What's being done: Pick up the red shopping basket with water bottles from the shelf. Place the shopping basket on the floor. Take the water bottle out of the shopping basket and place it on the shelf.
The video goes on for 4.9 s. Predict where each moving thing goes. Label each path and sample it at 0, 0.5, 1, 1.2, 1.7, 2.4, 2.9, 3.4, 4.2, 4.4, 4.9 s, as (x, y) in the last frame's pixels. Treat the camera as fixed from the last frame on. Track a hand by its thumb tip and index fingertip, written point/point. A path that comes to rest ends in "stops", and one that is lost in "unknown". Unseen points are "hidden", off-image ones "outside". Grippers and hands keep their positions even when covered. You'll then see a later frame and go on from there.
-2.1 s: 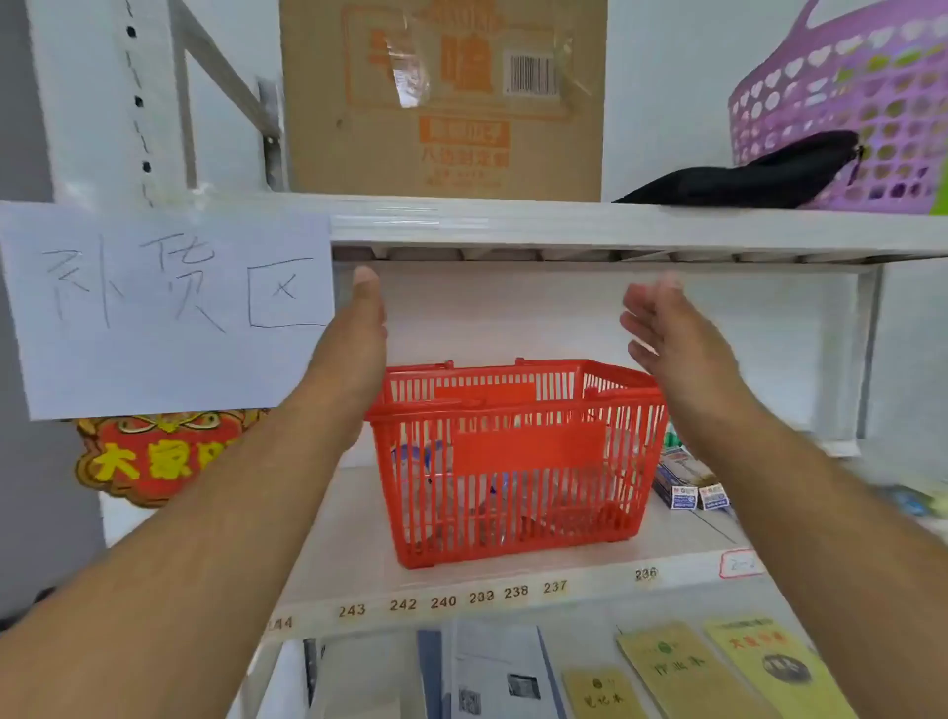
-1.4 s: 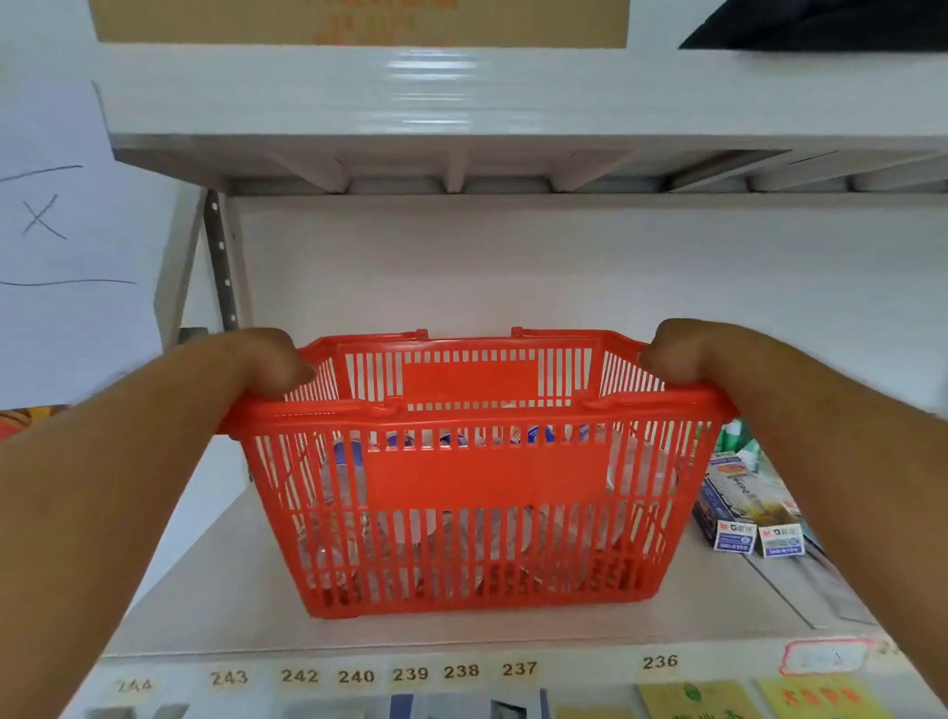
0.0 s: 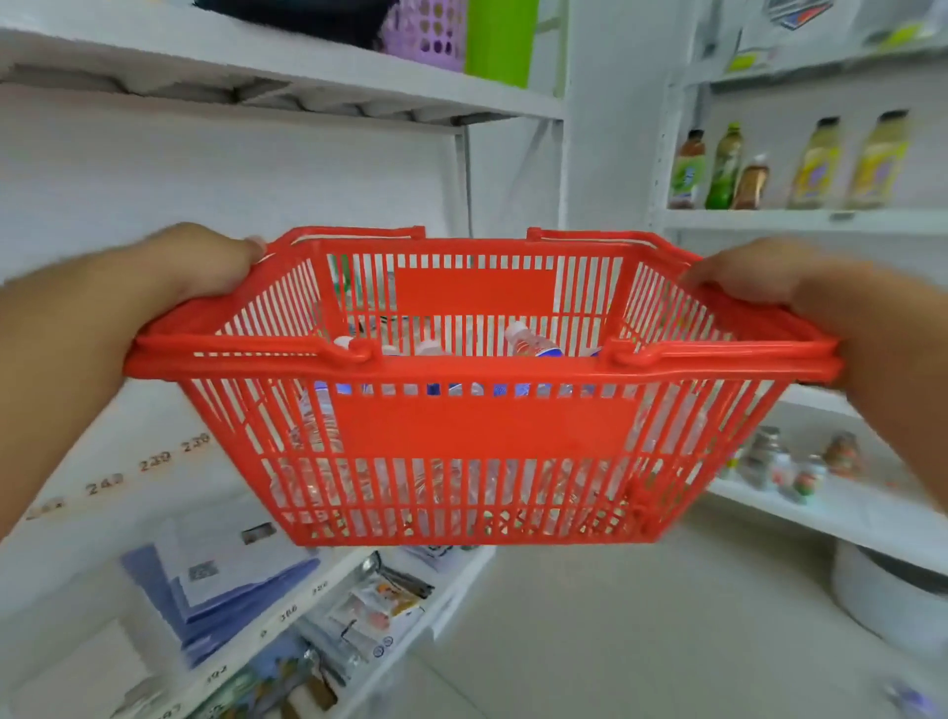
red shopping basket: (477, 388) (834, 507) outside outside outside outside outside outside outside stops
left hand: (267, 239)/(228, 281) (637, 368)/(626, 374) (880, 468)/(866, 486) (910, 486)/(901, 507) outside outside outside outside outside outside outside
right hand: (675, 288)/(690, 311) outside outside outside outside outside outside outside outside outside outside

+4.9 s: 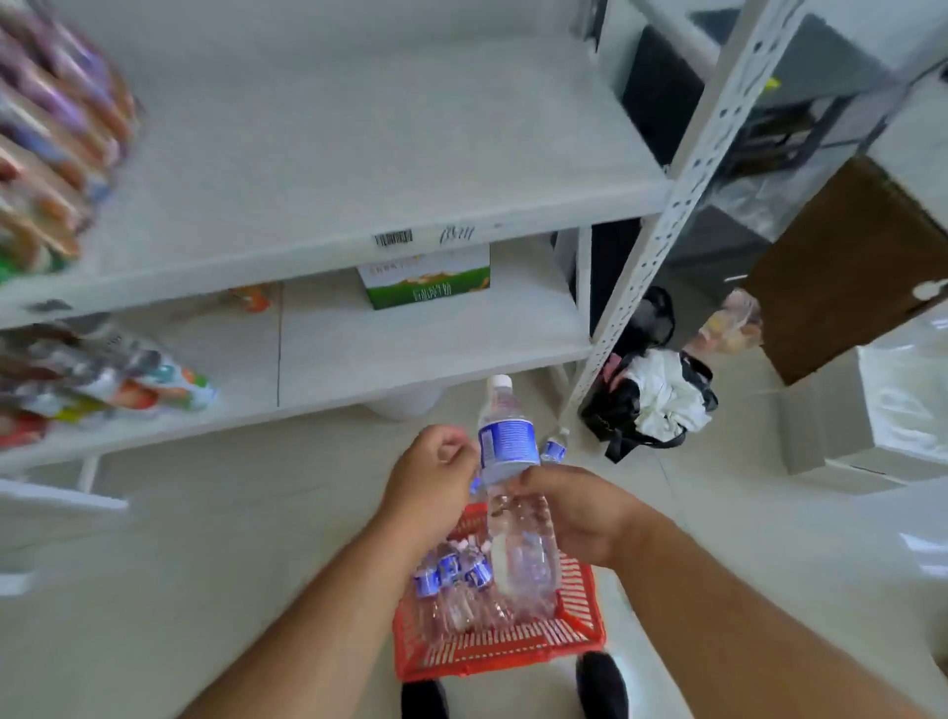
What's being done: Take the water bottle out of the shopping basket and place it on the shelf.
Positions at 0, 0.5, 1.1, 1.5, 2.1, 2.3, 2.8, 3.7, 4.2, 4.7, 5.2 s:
blue-label water bottle: (515, 497) hidden outside outside (329, 2) (331, 21) (308, 1) stops
left hand: (475, 443)/(473, 437) (447, 242)/(405, 218) (312, 138)/(268, 123) (341, 75)/(263, 43) (328, 68)/(272, 55) (333, 72)/(281, 58) (324, 29)/(263, 21) (392, 283)/(335, 261) (475, 492)/(438, 475) (512, 532)/(490, 529) (518, 560)/(508, 557)
right hand: (508, 498)/(491, 496) (526, 287)/(530, 234) (394, 146)/(418, 96) (359, 81)/(373, 43) (326, 55)/(341, 26) (320, 68)/(337, 48) (296, 34)/(319, 25) (424, 260)/(451, 265) (541, 482)/(560, 477) (540, 533)/(548, 522) (521, 564)/(526, 555)

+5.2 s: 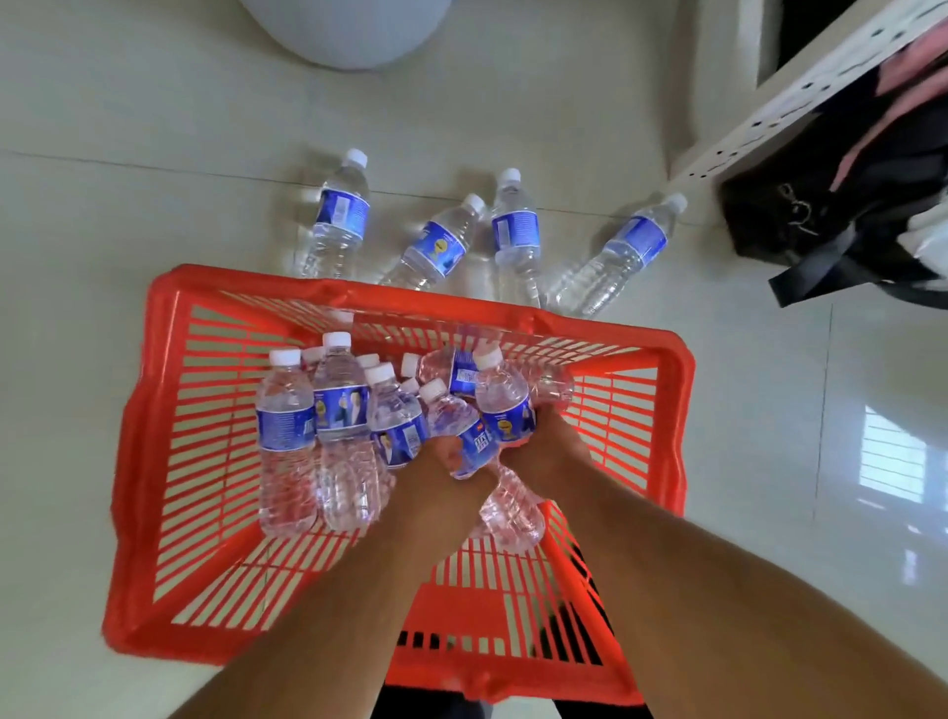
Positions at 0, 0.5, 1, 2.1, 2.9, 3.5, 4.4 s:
blue-label water bottle: (508, 427) (574, 478) hidden hidden hidden hidden hidden
left hand: (495, 462)/(473, 440) (510, 543)/(453, 462) unknown
right hand: (496, 450)/(511, 432) (540, 532)/(579, 464) unknown

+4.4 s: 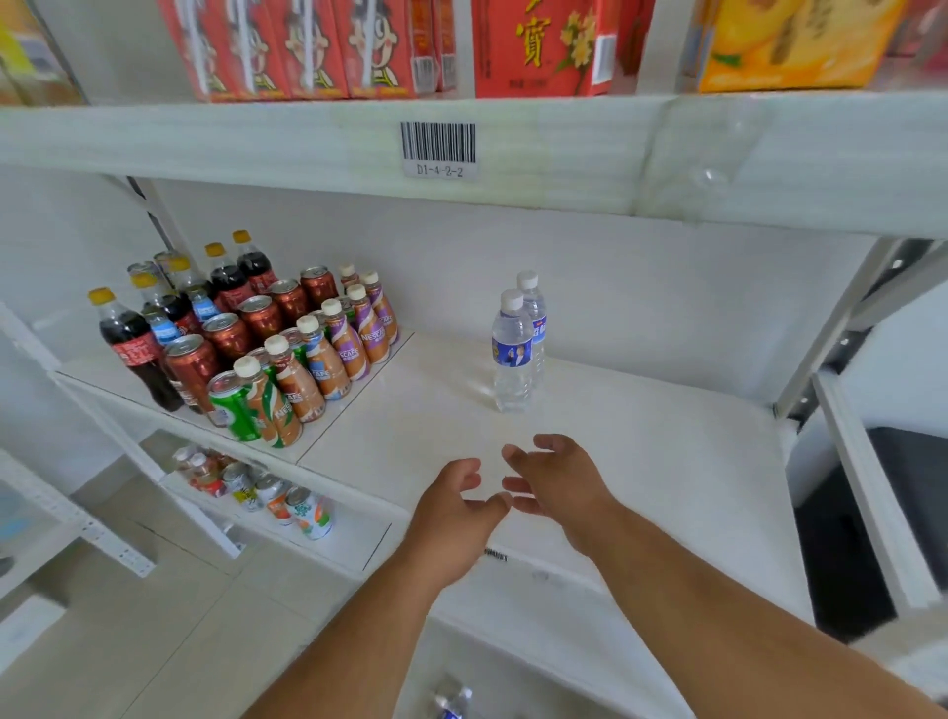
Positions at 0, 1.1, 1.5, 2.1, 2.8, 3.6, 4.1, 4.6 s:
blue-label water bottle: outside outside outside outside outside (477, 660) (515, 428) (507, 407)
left hand: (506, 485)/(480, 452) outside outside outside outside (428, 649)/(414, 568) (493, 456)/(464, 425) (496, 437)/(468, 412)
right hand: (506, 444)/(532, 437) outside outside outside outside (445, 676)/(481, 637) (487, 451)/(517, 429) (492, 437)/(522, 417)

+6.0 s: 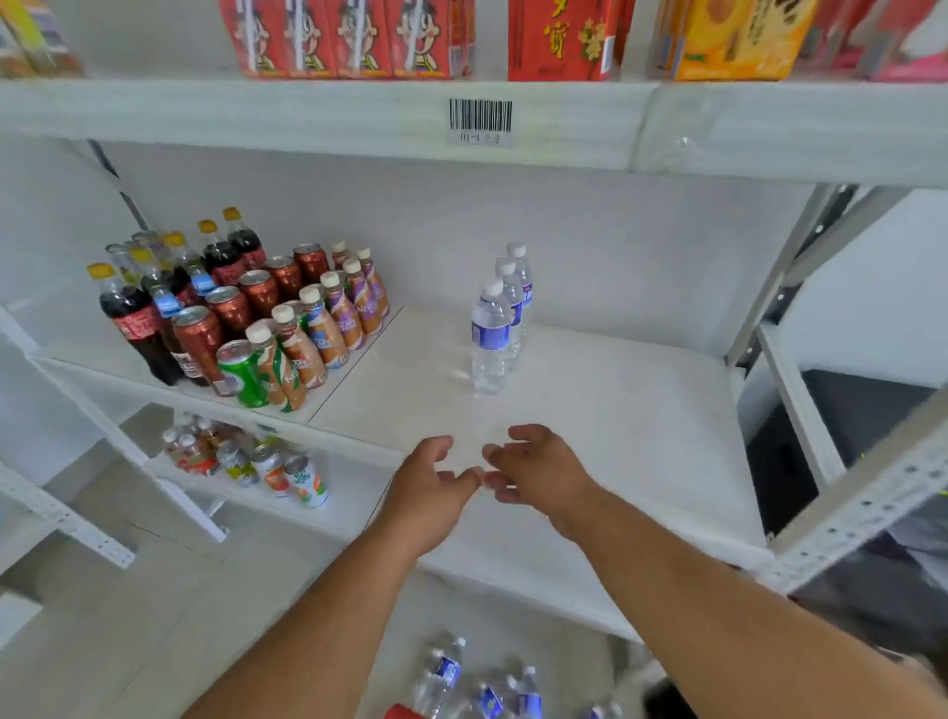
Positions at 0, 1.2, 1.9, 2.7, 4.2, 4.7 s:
blue-label water bottle: outside outside outside outside (508, 408) (482, 382)
left hand: (478, 461)/(452, 430) outside outside outside (476, 437)/(449, 405) (473, 419)/(448, 400)
right hand: (488, 449)/(501, 437) outside outside outside (489, 435)/(511, 411) (463, 405)/(488, 388)

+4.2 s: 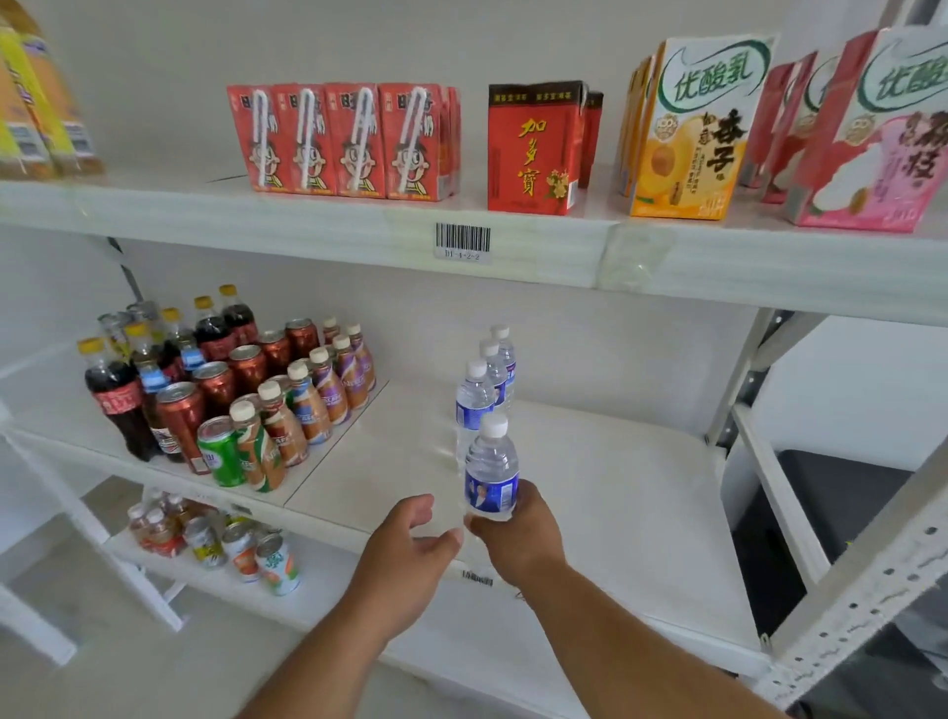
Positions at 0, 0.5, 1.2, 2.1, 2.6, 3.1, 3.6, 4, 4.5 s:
blue-label water bottle: (490, 489) (465, 460) (460, 440) stops
left hand: (458, 521)/(432, 486) (456, 499)/(431, 478) (461, 484)/(437, 467) outside/(393, 691) outside outside outside outside outside
right hand: (471, 516)/(494, 491) (446, 482)/(472, 463) (451, 477)/(474, 461) outside outside outside outside outside outside

